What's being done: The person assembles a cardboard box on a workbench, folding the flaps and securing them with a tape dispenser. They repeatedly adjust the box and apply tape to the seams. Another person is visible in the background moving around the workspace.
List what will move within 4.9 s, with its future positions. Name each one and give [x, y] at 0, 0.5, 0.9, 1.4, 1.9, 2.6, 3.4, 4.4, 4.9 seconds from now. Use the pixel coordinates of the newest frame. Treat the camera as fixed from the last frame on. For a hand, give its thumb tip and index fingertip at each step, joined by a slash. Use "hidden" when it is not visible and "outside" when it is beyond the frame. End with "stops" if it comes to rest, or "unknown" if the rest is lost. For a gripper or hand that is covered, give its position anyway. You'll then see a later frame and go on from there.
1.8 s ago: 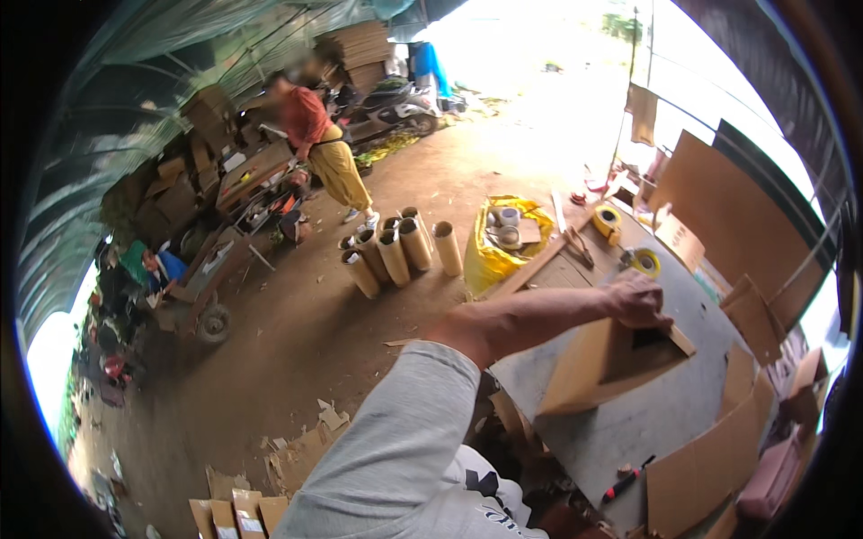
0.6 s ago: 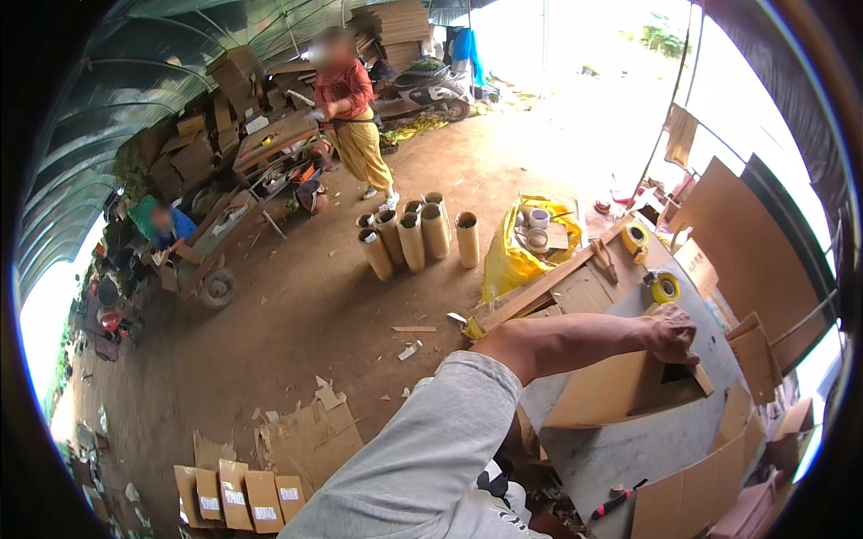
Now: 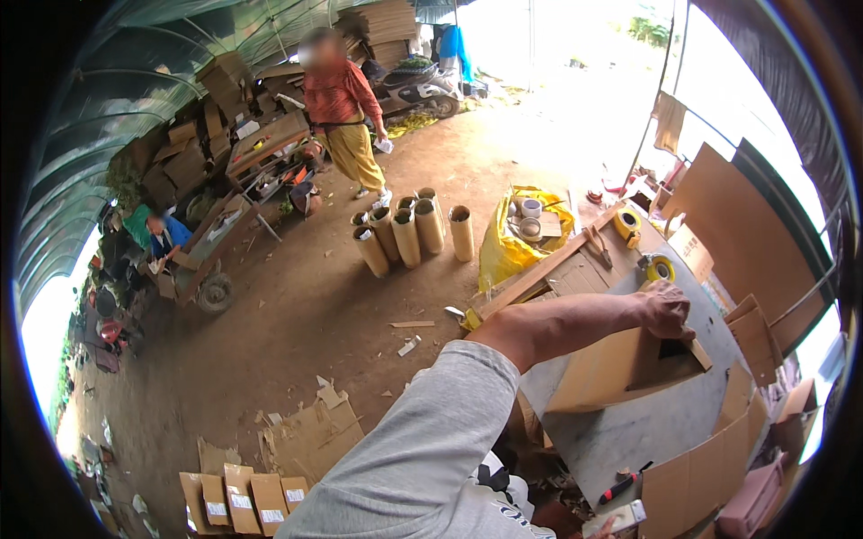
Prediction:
grey tape dispenser with yellow roll: [614, 520] [568, 494] [554, 494] [556, 490] [552, 494] [551, 494] [558, 499] [584, 502] [704, 451]
left hand: [690, 336]/[665, 327] [692, 337]/[667, 327] [687, 333]/[663, 326] [689, 334]/[663, 326] [689, 334]/[665, 327] [687, 332]/[661, 325] [687, 331]/[669, 321] [684, 330]/[660, 324] [689, 338]/[709, 325]
right hand: [619, 501]/[624, 495] [579, 509]/[580, 489] [573, 503]/[566, 486] [577, 492]/[569, 479] [576, 495]/[567, 483] [567, 508]/[570, 489] [580, 502]/[569, 489] [584, 513]/[586, 500] [679, 457]/[702, 452]

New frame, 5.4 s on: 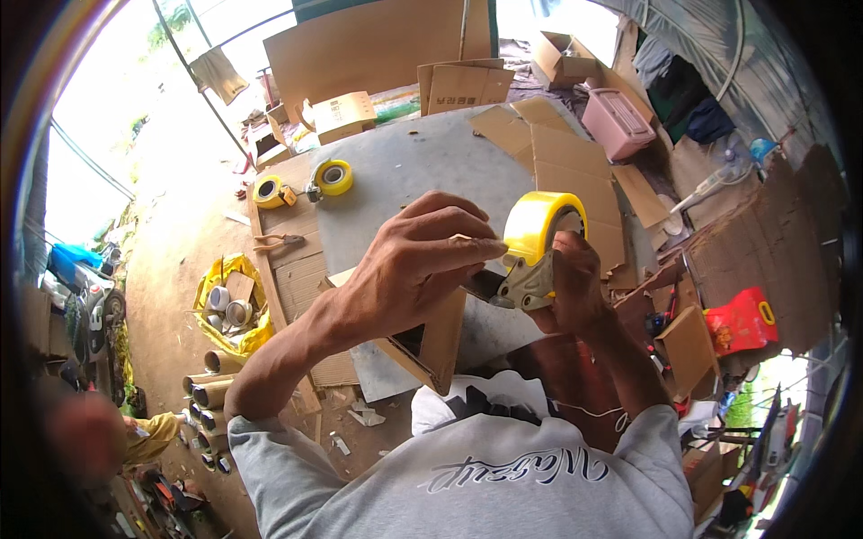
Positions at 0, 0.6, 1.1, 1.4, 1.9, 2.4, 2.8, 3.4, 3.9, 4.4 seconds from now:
triangular cardboard box: [421, 334] [421, 334] [421, 334] [421, 334] [421, 334] [421, 324] [412, 311] [414, 304] [437, 333] [444, 336]
grey tape dispenser with yellow roll: [535, 251] [518, 263] [514, 297] [501, 302] [501, 317] [503, 319] [505, 324] [491, 318] [497, 326] [531, 376]
left hand: [477, 265]/[503, 248] [455, 157]/[454, 160] [398, 156]/[388, 166] [394, 183]/[384, 191] [406, 225]/[395, 233] [422, 272]/[410, 283] [410, 254]/[427, 246] [428, 353]/[371, 249] [451, 323]/[402, 249] [448, 312]/[392, 245]
right hand: [517, 294]/[534, 256] [525, 298]/[531, 266] [536, 288]/[508, 303] [522, 289]/[497, 316] [519, 308]/[501, 336] [519, 312]/[505, 338] [518, 315]/[504, 337] [503, 300]/[484, 320] [503, 299]/[478, 310] [548, 357]/[516, 370]

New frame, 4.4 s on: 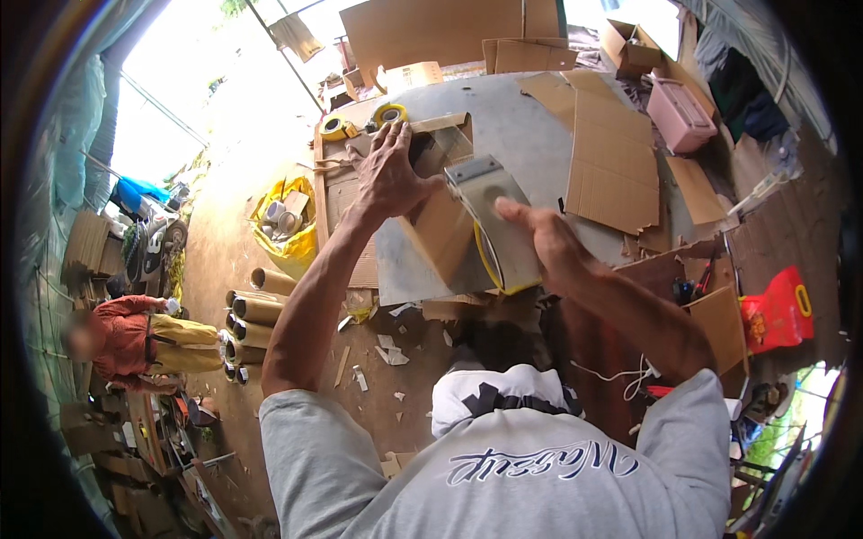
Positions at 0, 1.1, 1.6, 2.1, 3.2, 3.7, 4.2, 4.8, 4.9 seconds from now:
triangular cardboard box: [434, 202] [430, 178] [431, 185] [419, 184] [420, 203] [416, 196] [428, 187] [419, 159] [420, 152]
grey tape dispenser with yellow roll: [494, 225] [455, 258] [469, 256] [492, 247] [513, 319] [551, 339] [546, 324] [565, 248] [564, 244]
left hand: [440, 181]/[401, 124] [429, 192]/[397, 128] [451, 179]/[401, 128] [446, 185]/[437, 116] [460, 130]/[450, 121] [388, 148]/[379, 142] [389, 141]/[363, 134] [407, 188]/[377, 162] [405, 180]/[378, 154]
right hand: [506, 199]/[484, 222] [473, 241]/[448, 255] [479, 235]/[458, 253] [484, 216]/[474, 237] [516, 307]/[510, 318] [562, 329]/[546, 339] [557, 311]/[541, 322] [584, 244]/[568, 242] [584, 237]/[570, 235]

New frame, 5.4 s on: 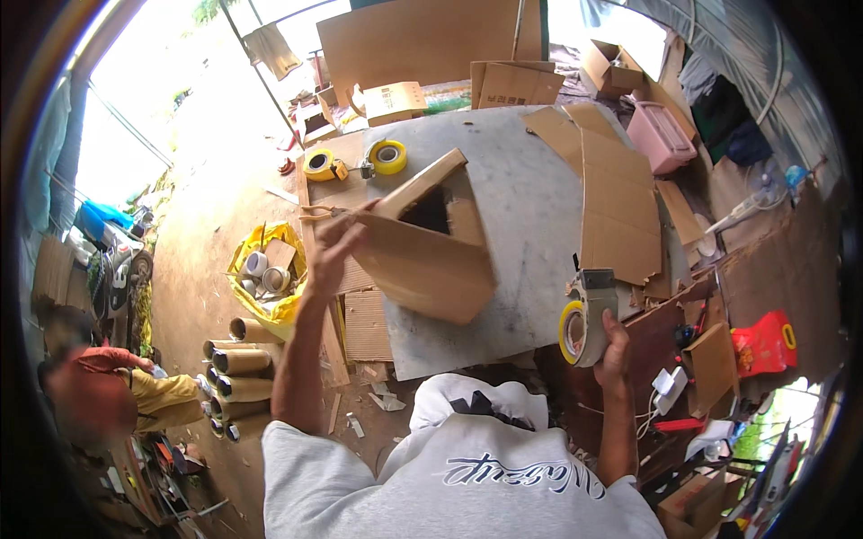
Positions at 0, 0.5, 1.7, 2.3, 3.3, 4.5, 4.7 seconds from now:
triangular cardboard box: [425, 243] [438, 227] [480, 254] [480, 254] [480, 254] [454, 258] [489, 248]
grey tape dispenser with yellow roll: [588, 319] [574, 325] [615, 283] [604, 246] [581, 255] [560, 272] [563, 268]
left hand: [361, 224]/[366, 201] [381, 158]/[382, 174] [607, 244]/[622, 196] [585, 187]/[588, 191] [447, 145]/[438, 154] [404, 223]/[399, 226] [446, 206]/[428, 166]
right hand: [608, 313]/[590, 310] [597, 318]/[581, 315] [625, 321]/[628, 294] [626, 259]/[604, 253] [597, 228]/[580, 268] [568, 240]/[552, 268] [564, 232]/[545, 254]

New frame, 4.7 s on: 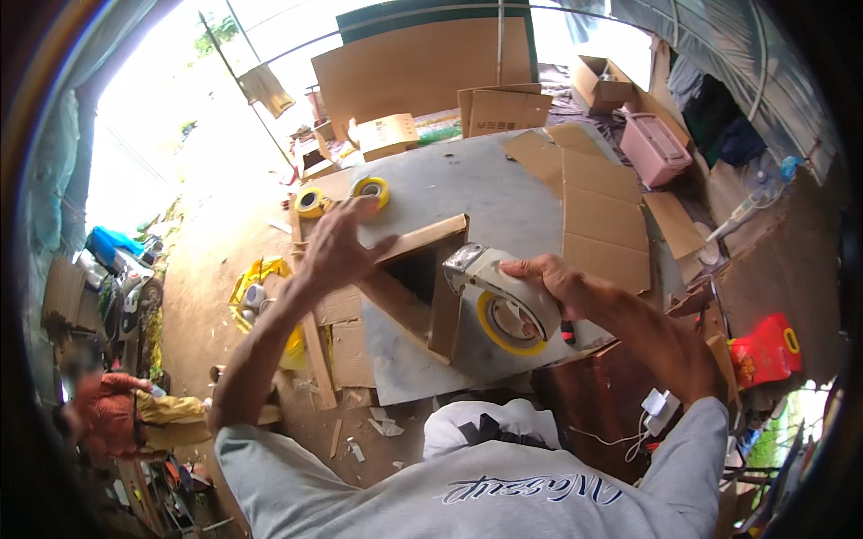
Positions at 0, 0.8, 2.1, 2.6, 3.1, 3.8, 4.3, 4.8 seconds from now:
triangular cardboard box: [418, 283] [458, 306] [445, 287] [440, 289] [438, 292] [441, 335] [439, 326] [439, 326]
grey tape dispenser with yellow roll: [502, 296] [526, 345] [461, 359] [509, 339] [489, 380] [567, 332] [556, 313] [512, 281]
left hand: [388, 245]/[371, 210] [462, 302]/[427, 230] [450, 299]/[414, 231] [449, 296]/[423, 228] [460, 281]/[436, 219] [432, 343]/[488, 326] [493, 278]/[500, 231] [476, 247]/[485, 250]
right hand: [498, 261]/[485, 284] [537, 315]/[509, 333] [477, 338]/[454, 356] [494, 311]/[487, 328] [473, 386]/[480, 382] [580, 331]/[566, 329] [566, 341]/[577, 317] [519, 300]/[539, 289]

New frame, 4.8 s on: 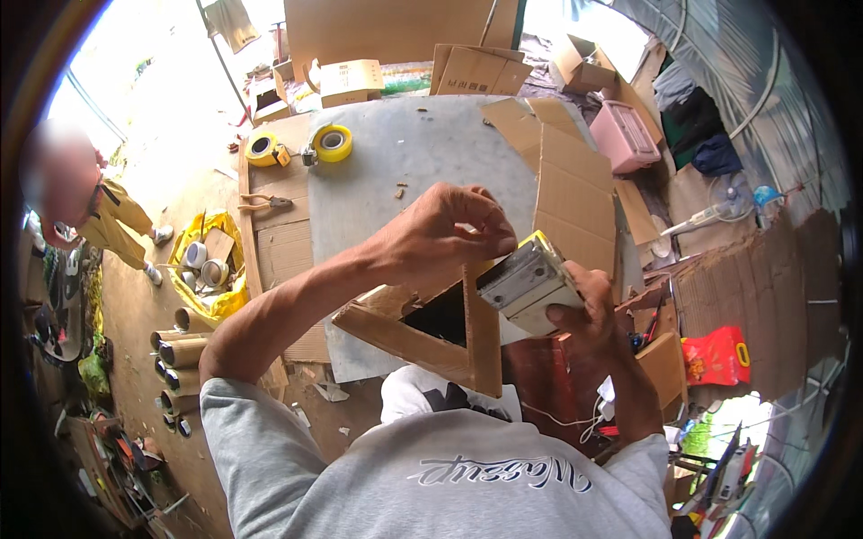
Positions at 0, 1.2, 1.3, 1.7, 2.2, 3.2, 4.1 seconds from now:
triangular cardboard box: [431, 327] [433, 315] [435, 314] [428, 314] [435, 311] [447, 320] [445, 312]
grey tape dispenser with yellow roll: [531, 283] [545, 300] [544, 300] [543, 303] [524, 298] [509, 326] [489, 414]
left hand: [504, 242]/[510, 246] [409, 253]/[405, 268] [413, 258]/[406, 274] [406, 271]/[384, 286] [401, 314]/[364, 263] [448, 313]/[435, 222] [451, 305]/[441, 225]
right hand: [548, 312]/[552, 291] [559, 280]/[545, 314] [557, 281]/[544, 314] [539, 280]/[531, 315] [526, 266]/[508, 292] [531, 288]/[497, 300] [517, 398]/[481, 398]

